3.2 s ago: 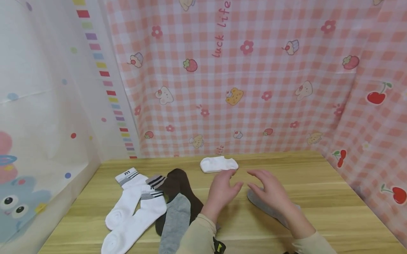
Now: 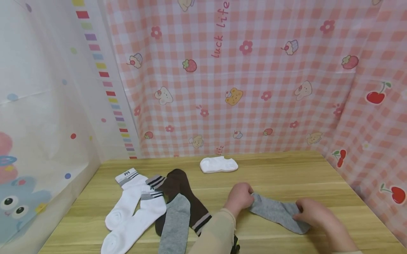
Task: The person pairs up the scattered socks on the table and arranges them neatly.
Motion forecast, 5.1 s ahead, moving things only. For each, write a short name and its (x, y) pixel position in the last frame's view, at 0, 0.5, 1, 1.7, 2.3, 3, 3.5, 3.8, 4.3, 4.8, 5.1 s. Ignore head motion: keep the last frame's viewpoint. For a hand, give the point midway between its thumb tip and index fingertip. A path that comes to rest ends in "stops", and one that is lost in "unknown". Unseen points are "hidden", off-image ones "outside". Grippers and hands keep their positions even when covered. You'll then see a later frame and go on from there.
gray ankle sock: (278, 212) (277, 209) (276, 202) (272, 197) (267, 194) (256, 190) (248, 188) (244, 187) (236, 185) (230, 184) (228, 182)
left hand: (249, 193) (248, 191) (246, 188) (243, 186) (239, 184) (229, 181) (223, 179) (219, 178) (211, 176) (207, 176) (205, 173)
right hand: (290, 211) (289, 202) (289, 194) (286, 189) (280, 187) (269, 182) (262, 180) (258, 179) (250, 176) (244, 176) (241, 174)

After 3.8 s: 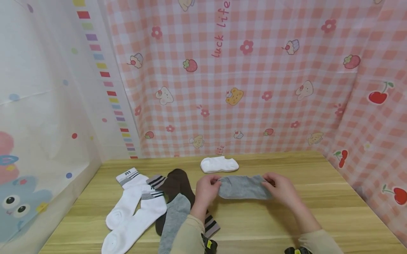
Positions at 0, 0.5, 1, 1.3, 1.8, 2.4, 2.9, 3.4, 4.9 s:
gray ankle sock: (244, 188) (235, 185) (231, 184) (228, 182) (225, 181) (224, 181) stops
left hand: (219, 178) (211, 176) (208, 176) (206, 173) (202, 173) (201, 174) (199, 175) (197, 175) (195, 174)
right hand: (258, 179) (251, 177) (245, 176) (242, 174) (239, 173) (238, 174) stops

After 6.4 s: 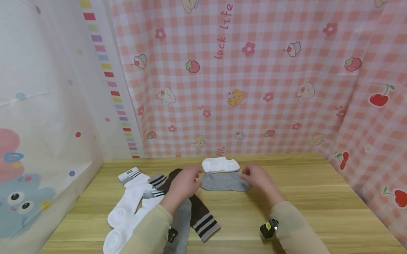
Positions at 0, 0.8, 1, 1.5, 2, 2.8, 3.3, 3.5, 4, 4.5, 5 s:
left hand: (201, 175) (189, 184) (186, 186) (180, 191) (174, 196) (168, 207) (166, 216) (166, 218) (165, 223) (168, 225) (168, 225)
right hand: (239, 173) (223, 174) (218, 175) (210, 178) (202, 180) (190, 187) (184, 191) (182, 192) (180, 193) stops

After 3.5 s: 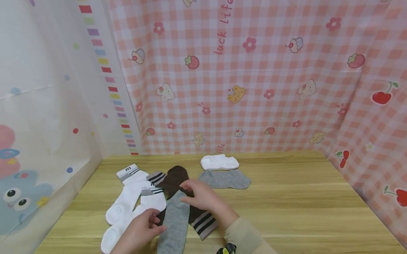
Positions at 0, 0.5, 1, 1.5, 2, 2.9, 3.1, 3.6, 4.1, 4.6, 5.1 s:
gray ankle sock: (174, 224) (174, 224) (175, 224) (175, 224) (175, 220) (174, 215) (173, 213) (173, 206) (173, 199) (176, 194) (180, 188)
left hand: (164, 216) (163, 220) (166, 223) (166, 223) (166, 223) (167, 224) (164, 221) (159, 210) (157, 199) (159, 192) (162, 184)
right hand: (181, 190) (179, 190) (178, 192) (178, 192) (179, 187) (182, 182) (184, 181) (189, 176) (194, 175) (198, 173) (204, 171)

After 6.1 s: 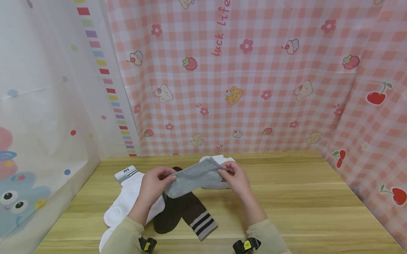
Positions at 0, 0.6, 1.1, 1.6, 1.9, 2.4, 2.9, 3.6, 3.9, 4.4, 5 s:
gray ankle sock: (195, 177) (208, 173) (215, 173) (219, 173) (220, 174) (221, 176) (220, 178) stops
left hand: (176, 172) (188, 167) (196, 165) (201, 165) (201, 165) (203, 166) (201, 167) (201, 169) stops
right hand: (218, 167) (231, 164) (236, 166) (241, 170) (241, 172) (241, 175) (241, 176) (242, 176) (243, 176) (245, 178) (243, 171)

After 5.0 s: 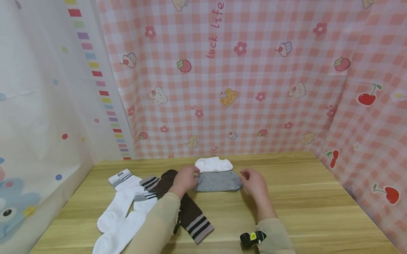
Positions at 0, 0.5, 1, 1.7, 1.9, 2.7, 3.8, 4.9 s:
left hand: (198, 173) (205, 182) (206, 189) (205, 188) (204, 184) (193, 178) (171, 165) (172, 164)
right hand: (238, 173) (227, 177) (225, 184) (224, 186) (223, 183) (216, 181) (208, 196) (201, 212)

